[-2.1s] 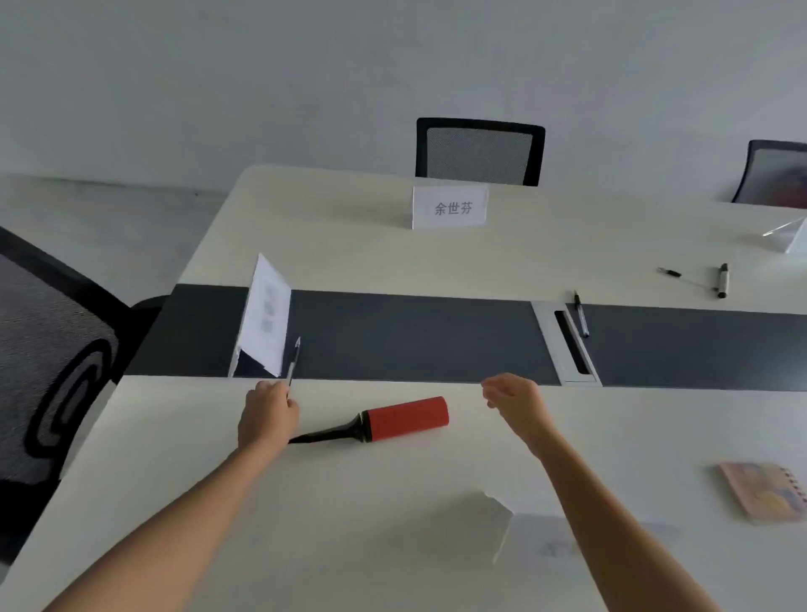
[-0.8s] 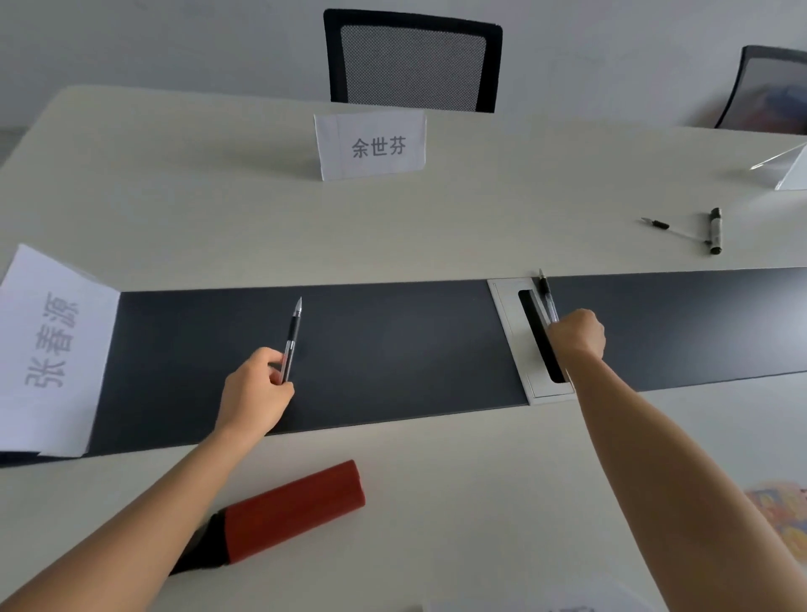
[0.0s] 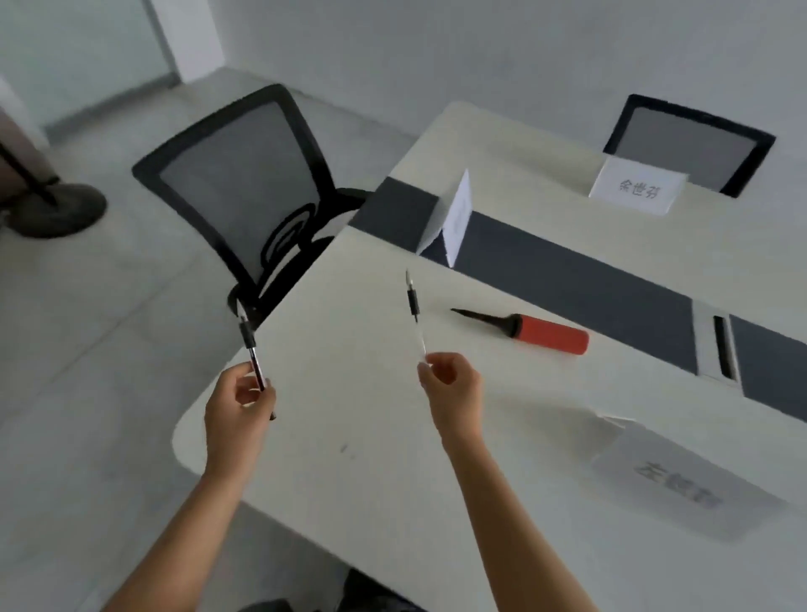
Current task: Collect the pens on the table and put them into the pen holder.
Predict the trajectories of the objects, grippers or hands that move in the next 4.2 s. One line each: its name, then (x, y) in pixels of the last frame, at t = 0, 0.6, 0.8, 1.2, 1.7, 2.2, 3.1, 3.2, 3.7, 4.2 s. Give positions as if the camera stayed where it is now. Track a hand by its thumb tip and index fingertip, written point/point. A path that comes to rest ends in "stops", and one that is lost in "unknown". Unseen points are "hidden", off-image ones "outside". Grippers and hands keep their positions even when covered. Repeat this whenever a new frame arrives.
black gel pen with dark barrel: (253, 357) outside outside outside outside outside outside outside outside outside
clear pen with black grip: (416, 319) outside outside outside outside outside outside outside outside outside
left hand: (268, 384)/(262, 368) outside outside outside outside outside outside outside outside outside
right hand: (422, 364)/(423, 360) outside outside outside outside outside outside outside outside outside

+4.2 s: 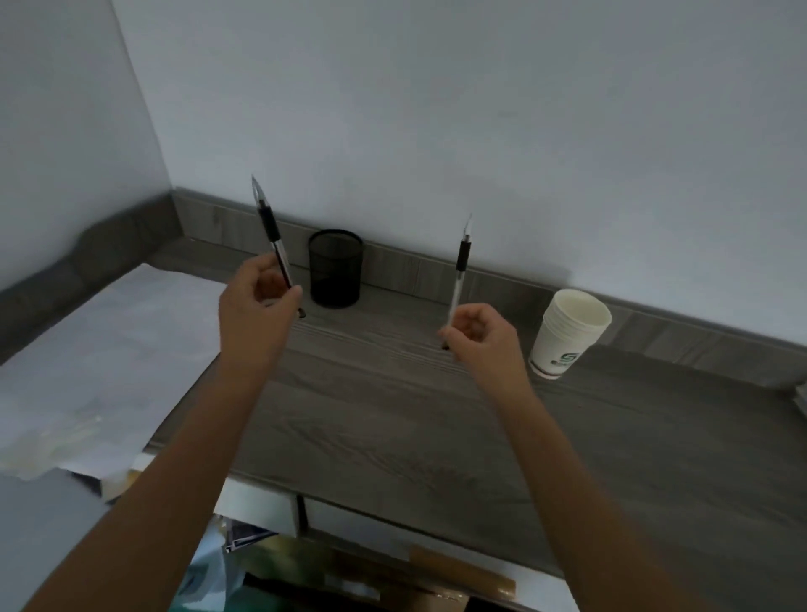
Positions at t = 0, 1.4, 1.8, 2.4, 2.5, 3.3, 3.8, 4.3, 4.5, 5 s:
black gel pen with dark barrel: (276, 246) (299, 224) (299, 224) hidden hidden hidden hidden hidden hidden hidden
clear pen with black grip: (459, 280) (348, 248) (348, 248) hidden hidden hidden hidden hidden hidden hidden
left hand: (295, 283)/(280, 253) (312, 200)/(312, 191) (333, 263)/(341, 256) outside outside unknown
right hand: (439, 329)/(446, 320) (356, 211)/(372, 209) (457, 332)/(460, 319) outside unknown

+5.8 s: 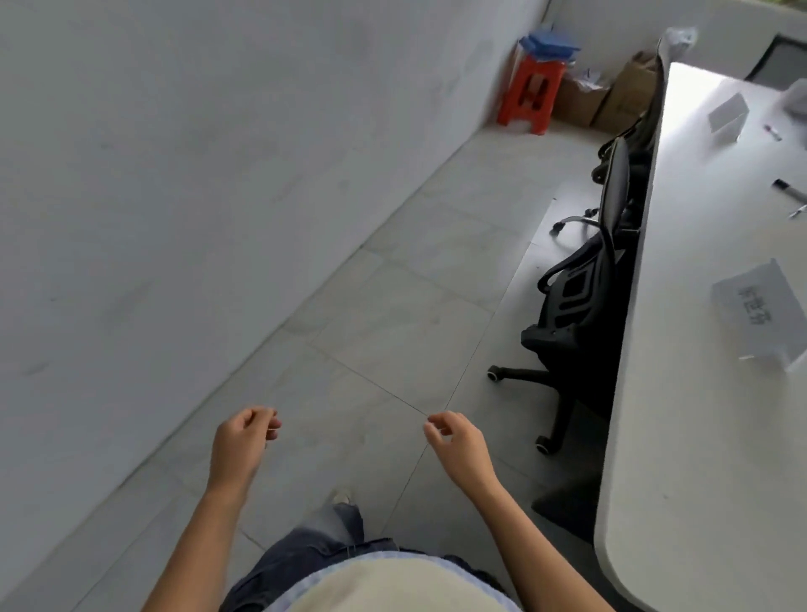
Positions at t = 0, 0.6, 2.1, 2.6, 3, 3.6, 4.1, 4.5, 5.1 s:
white marker with black cap: (791, 191) (791, 191) (791, 191) (791, 191) (791, 191) (791, 191) (804, 193) (796, 204) (806, 163)
left hand: (269, 411)/(281, 422) (384, 225)/(389, 230) (568, 93)/(569, 98) (650, 97)/(649, 97) (684, 107)/(684, 104) (768, 139)/(764, 142) (791, 172)/(799, 179) (786, 181)/(789, 188) (790, 152)/(796, 148)
right hand: (427, 422)/(428, 417) (478, 258)/(477, 262) (612, 118)/(612, 125) (656, 127)/(654, 133) (673, 138)/(672, 142) (757, 169)/(755, 175) (801, 198)/(801, 206) (798, 208)/(799, 213) (786, 199)/(787, 204)

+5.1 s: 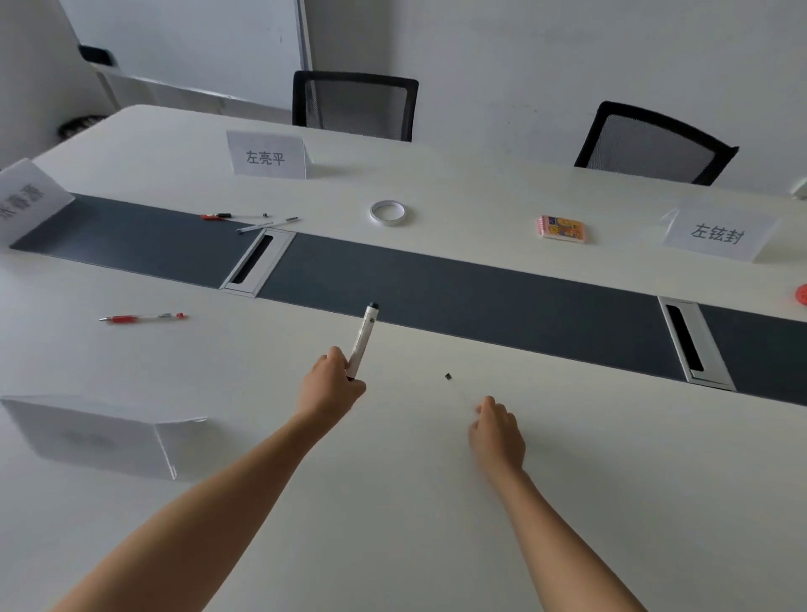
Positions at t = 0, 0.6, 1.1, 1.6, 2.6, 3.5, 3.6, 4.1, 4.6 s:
white marker with black cap: (359, 348) (154, 288) (151, 320) (162, 325) (111, 303) (112, 303) stops
clear pen with black grip and black end: (470, 399) (350, 345) (283, 314) (255, 280) (260, 235) (274, 222) (269, 219) (244, 207) (238, 207)
clear pen with red grip: (144, 318) (144, 318) (144, 318) (144, 318) (91, 290) stops
slim white pen with gray tip: (269, 225) (269, 225) (269, 225) (269, 225) (269, 225) (267, 213) (258, 210) (232, 203) (224, 202)
left hand: (352, 382)/(343, 369) (101, 309)/(119, 304) (113, 321)/(132, 302) (118, 331)/(118, 321) (77, 311)/(82, 315) stops
right hand: (485, 419)/(482, 411) (352, 363)/(350, 359) (279, 325)/(272, 318) (252, 279)/(246, 276) (255, 235)/(258, 230) (269, 220)/(276, 218) (265, 218)/(272, 215) (240, 208)/(239, 197) (230, 220)/(232, 220)

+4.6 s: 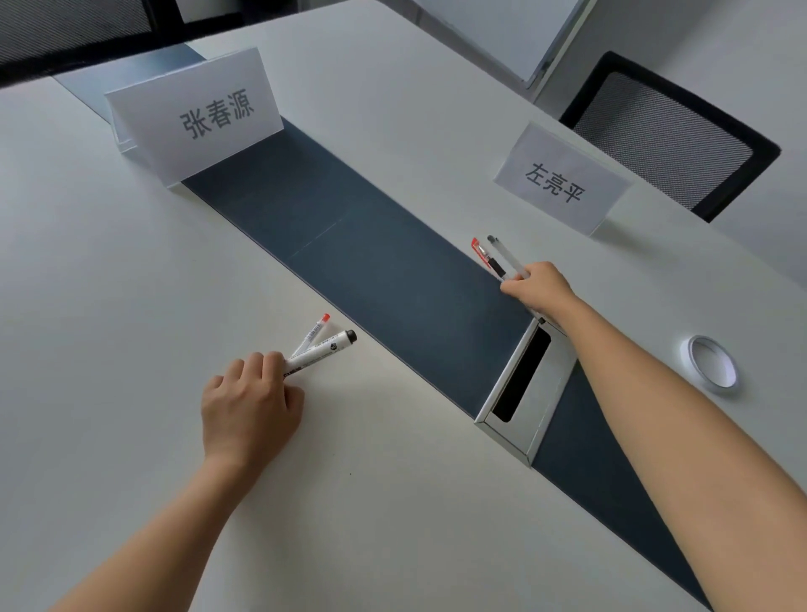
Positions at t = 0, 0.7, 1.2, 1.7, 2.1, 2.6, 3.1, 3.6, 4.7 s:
white marker with black cap: (311, 356) (371, 417) hidden hidden hidden hidden hidden hidden hidden
clear pen with black grip and black end: (511, 260) outside hidden hidden hidden hidden hidden hidden hidden
clear pen with red grip: (303, 347) (388, 404) hidden hidden hidden hidden hidden hidden hidden
slim white pen with gray tip: (514, 260) outside hidden hidden hidden hidden hidden hidden hidden
black-grip pen with red cap: (501, 273) outside hidden hidden hidden hidden hidden hidden hidden
left hand: (276, 386)/(269, 390) (336, 485)/(329, 475) unknown
right hand: (505, 286)/(509, 289) outside unknown

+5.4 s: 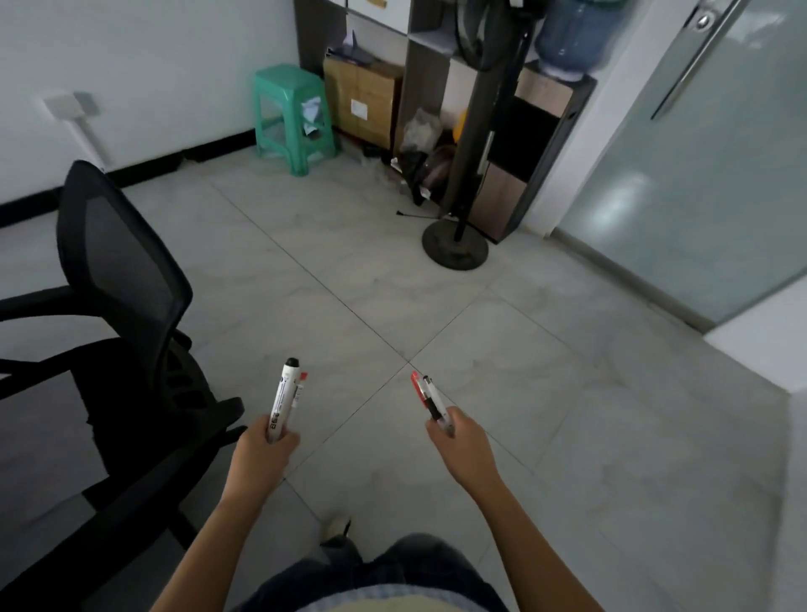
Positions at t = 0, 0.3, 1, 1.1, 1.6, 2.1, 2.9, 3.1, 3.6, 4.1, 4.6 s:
white marker with black cap: (282, 401) (318, 316) (246, 186) (237, 171) (277, 81) (283, 37) outside outside outside outside outside
clear pen with black grip and black end: (438, 403) (415, 318) (358, 171) (349, 154) (342, 94) (333, 41) (330, 4) outside outside outside outside
clear pen with red grip: (295, 403) (327, 315) (257, 194) (247, 177) (282, 85) (288, 40) outside outside outside hidden hidden
slim white pen with gray tip: (435, 403) hidden hidden hidden hidden hidden hidden hidden outside hidden hidden
black-grip pen with red cap: (431, 408) (409, 323) (355, 174) (347, 157) (340, 96) (332, 42) (327, 5) outside outside outside outside
left hand: (296, 435)/(291, 439) (324, 342)/(321, 340) (264, 200)/(266, 201) (255, 186)/(258, 182) (285, 95)/(284, 88) (291, 50)/(291, 42) (296, 2)/outside outside outside outside outside
right hand: (427, 421)/(438, 434) (410, 333)/(417, 339) (362, 181)/(362, 184) (354, 163)/(353, 167) (341, 100)/(342, 105) (333, 51)/(338, 45) (327, 10)/(327, 6) outside outside outside outside

